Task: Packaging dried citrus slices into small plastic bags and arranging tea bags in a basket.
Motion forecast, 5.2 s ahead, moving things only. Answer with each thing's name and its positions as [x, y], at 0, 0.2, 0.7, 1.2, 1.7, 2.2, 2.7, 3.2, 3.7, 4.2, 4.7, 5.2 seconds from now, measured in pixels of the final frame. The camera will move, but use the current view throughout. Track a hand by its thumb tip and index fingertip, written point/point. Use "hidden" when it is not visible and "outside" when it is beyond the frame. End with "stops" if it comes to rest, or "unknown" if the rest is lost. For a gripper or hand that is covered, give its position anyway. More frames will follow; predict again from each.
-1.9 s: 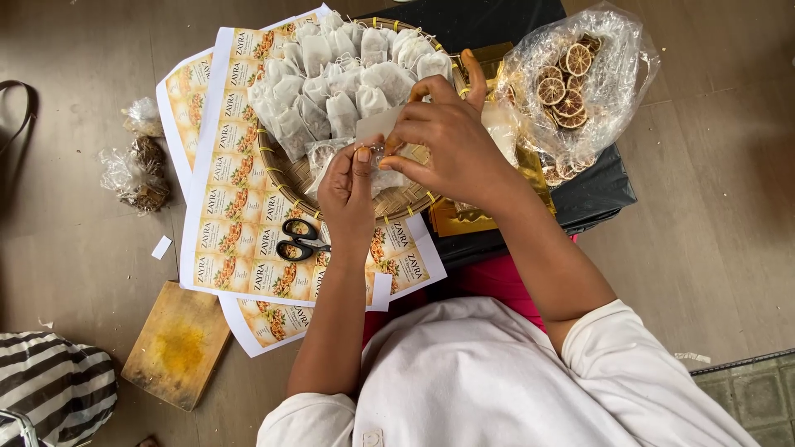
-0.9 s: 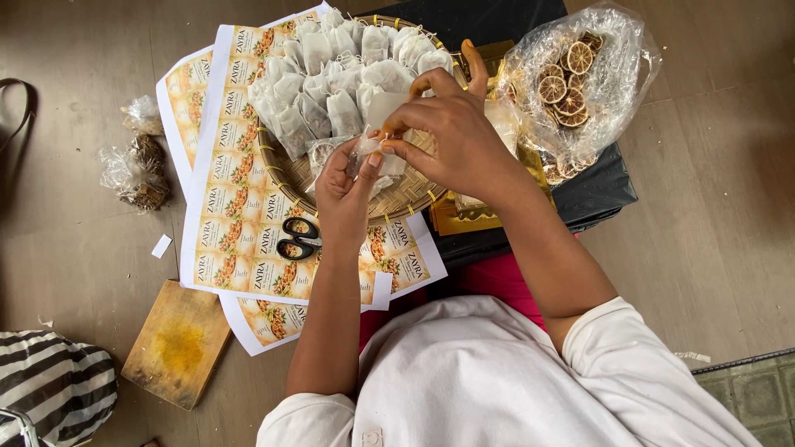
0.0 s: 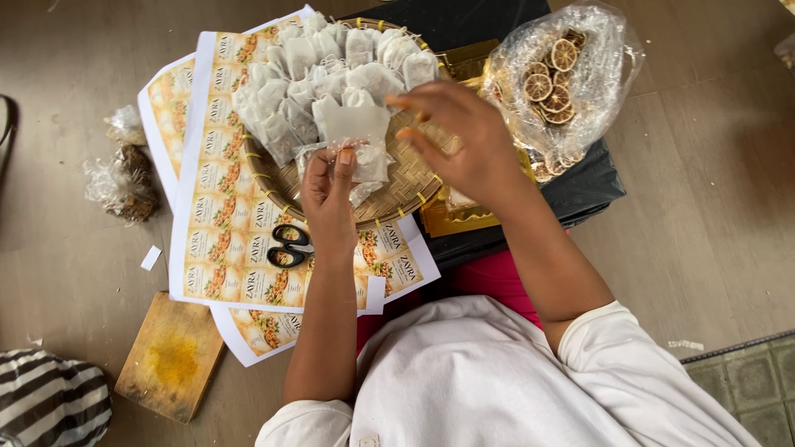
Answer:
small clear pouch with tea bag: [355, 142] [356, 140] [361, 139] [360, 141] [367, 142] [364, 152] [366, 154] [364, 157] [348, 143] [358, 143] stops
dried citrus slice: [556, 98] [558, 97] [559, 95] [561, 85] [485, 96] [378, 128] [372, 136] [365, 148] [353, 141] [366, 147] [362, 149] [368, 146]
left hand: [346, 156]/[351, 150] [349, 157]/[346, 158] [353, 156]/[349, 155] [352, 157]/[348, 159] [361, 158]/[362, 159] [358, 162]/[358, 160] [360, 161]/[362, 151] [355, 163]/[359, 143] [358, 166]/[350, 141] [376, 171]/[350, 129] [355, 170]/[341, 147] [365, 165]/[355, 154]
right hand: [400, 133]/[389, 102] [522, 51]/[521, 41] [553, 106]/[561, 82] [565, 76]/[574, 72] [490, 92]/[504, 78] [383, 126]/[392, 112] [375, 122]/[377, 114] [354, 138]/[357, 138] [358, 166]/[351, 118] [361, 148]/[366, 127] [381, 137]/[376, 126] [370, 130]/[377, 124]

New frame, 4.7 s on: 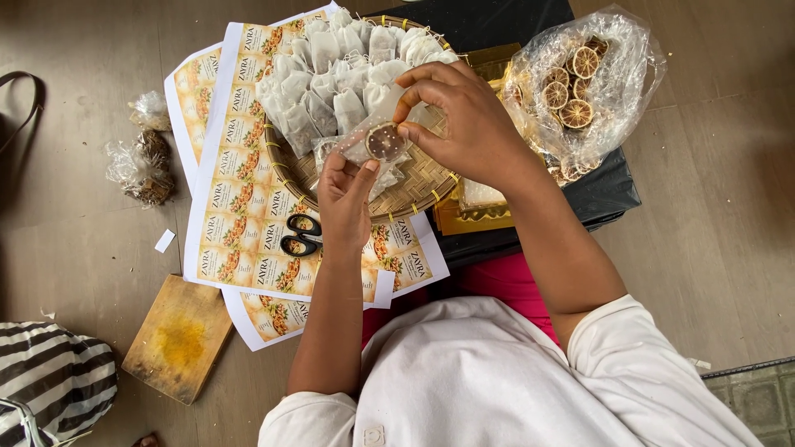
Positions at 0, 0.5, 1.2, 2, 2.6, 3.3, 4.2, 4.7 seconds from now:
small clear pouch with tea bag: [380, 138] [381, 141] [382, 136] [376, 142] [376, 149] [384, 161] [375, 157] [383, 146]
dried citrus slice: [385, 142] [391, 139] [389, 130] [388, 118] [379, 155] [388, 166] [375, 163] [385, 150]
left hand: [374, 163]/[362, 140] [384, 159]/[375, 148] [387, 161]/[371, 139] [378, 158]/[358, 137] [386, 161]/[369, 138] [366, 152]/[373, 132] [347, 148]/[362, 134] [377, 153]/[372, 126]
right hand: [404, 131]/[400, 120] [393, 124]/[400, 118] [391, 113]/[403, 108] [395, 100]/[406, 100] [379, 133]/[389, 132] [380, 153]/[384, 151] [374, 143]/[386, 143] [387, 132]/[398, 130]

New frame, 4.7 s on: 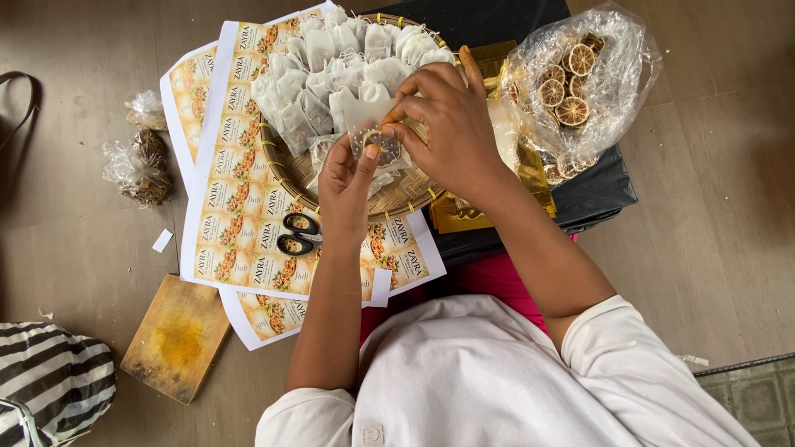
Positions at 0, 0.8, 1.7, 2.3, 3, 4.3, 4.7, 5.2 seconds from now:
small clear pouch with tea bag: [378, 142] [384, 145] [388, 150] [399, 162] [395, 161] [381, 141] stops
dried citrus slice: [380, 147] [386, 149] [389, 153] [399, 165] [396, 159] [381, 141] [382, 140] [375, 137]
left hand: [372, 149]/[367, 122] [371, 141]/[370, 132] [371, 140]/[368, 121] [380, 158]/[378, 131] [362, 148]/[383, 165] [355, 142]/[373, 120] [356, 143]/[383, 140] [383, 141]/[389, 137]
right hand: [382, 127]/[393, 126] [393, 133]/[395, 122] [398, 126]/[392, 117] [413, 144]/[404, 123] [412, 137]/[410, 147] [402, 130]/[402, 132] stops

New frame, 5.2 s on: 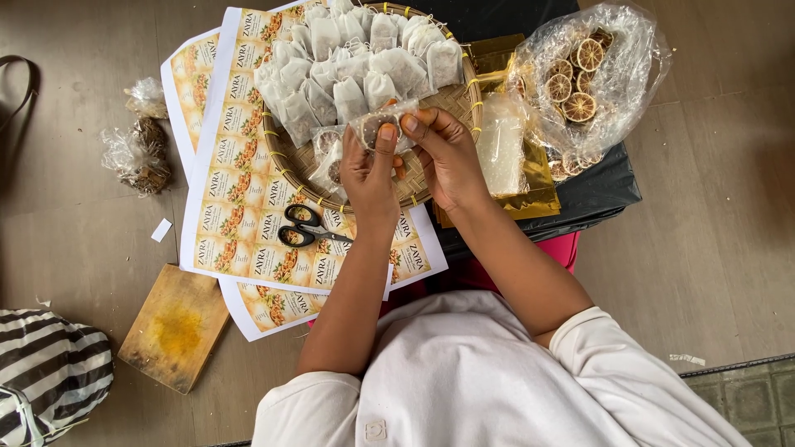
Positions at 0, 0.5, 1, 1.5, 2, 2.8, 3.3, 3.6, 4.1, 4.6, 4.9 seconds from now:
small clear pouch with tea bag: [384, 129] [390, 119] [378, 125] [386, 140] [388, 135] [384, 114] [368, 116] [367, 117] [373, 113] [375, 117] [361, 113]
dried citrus slice: [380, 130] [388, 119] [376, 108] [386, 121] [389, 116] [375, 117] [366, 117] [364, 115] [369, 113] [372, 115] [356, 99]
left hand: [388, 134]/[395, 131] [366, 122]/[354, 89] [353, 130]/[356, 113] [349, 140]/[366, 137] [358, 131]/[364, 130] [357, 134]/[372, 105] [356, 117]/[357, 112] [334, 116]/[356, 122] [367, 122]/[376, 119] [349, 123]/[373, 123] [362, 124]/[341, 103]
right hand: [408, 119]/[413, 124] [416, 113]/[417, 114] [419, 117]/[424, 95] [408, 112]/[412, 131] [413, 112]/[409, 120] [396, 134]/[393, 111] [398, 108]/[402, 104] [397, 107]/[399, 101] [394, 115]/[398, 103] [399, 111]/[396, 116] [367, 149]/[364, 104]

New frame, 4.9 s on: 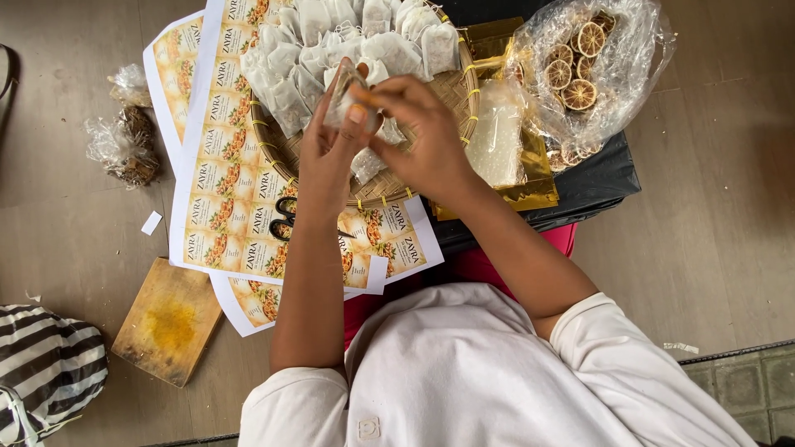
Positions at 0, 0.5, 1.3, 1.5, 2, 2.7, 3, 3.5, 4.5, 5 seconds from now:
small clear pouch with tea bag: [352, 102] [372, 93] [439, 89] [438, 89] [387, 152] [376, 159] [377, 156] [376, 161] [379, 161] [381, 165]
dried citrus slice: [347, 87] [388, 70] [445, 68] [436, 82] [410, 118] [381, 159] [381, 155] [376, 161] [379, 160] [381, 165]
sealed tea and citrus packet: [369, 163] [369, 163] [362, 153] [358, 164] [355, 164] [347, 169] [348, 163] [349, 169] [348, 160] [349, 171]
left hand: [352, 113]/[331, 90] [342, 106]/[294, 36] [351, 146]/[359, 137] [346, 149]/[357, 158] [293, 125]/[328, 127] [319, 166]/[333, 137] [309, 160]/[328, 136] [334, 161]/[338, 143] [313, 165]/[326, 144] [339, 166]/[338, 152]
right hand: [359, 139]/[355, 92] [403, 90]/[411, 81] [446, 79]/[452, 64] [433, 91]/[440, 81] [386, 142]/[392, 128] [397, 178]/[390, 136] [390, 176]/[401, 145] [389, 175]/[381, 115] [397, 156]/[377, 130] [395, 158]/[378, 124]

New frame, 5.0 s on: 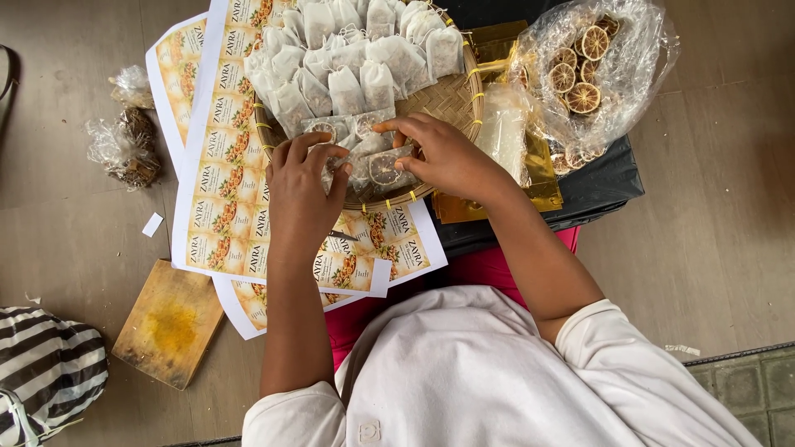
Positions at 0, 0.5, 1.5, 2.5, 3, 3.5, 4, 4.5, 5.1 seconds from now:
stack of small clear plastic bags: [503, 135] [503, 135] [503, 138] [505, 148] [504, 158] [507, 139] [423, 140] [383, 151] [369, 151]
left hand: [344, 170]/[344, 156] [332, 171]/[331, 168] [476, 207]/[485, 188] [486, 206]/[488, 175] [479, 196]/[487, 171] [488, 174]/[462, 121] [416, 169]/[408, 144] [397, 180]/[379, 154] [367, 160]/[331, 147]
right hand: [401, 162]/[384, 127] [406, 152]/[386, 122] [528, 78]/[507, 75] [512, 100]/[513, 100] [492, 139]/[513, 133] [511, 133]/[517, 117] [433, 167]/[424, 126] [421, 128]/[419, 121] [406, 140]/[404, 136]

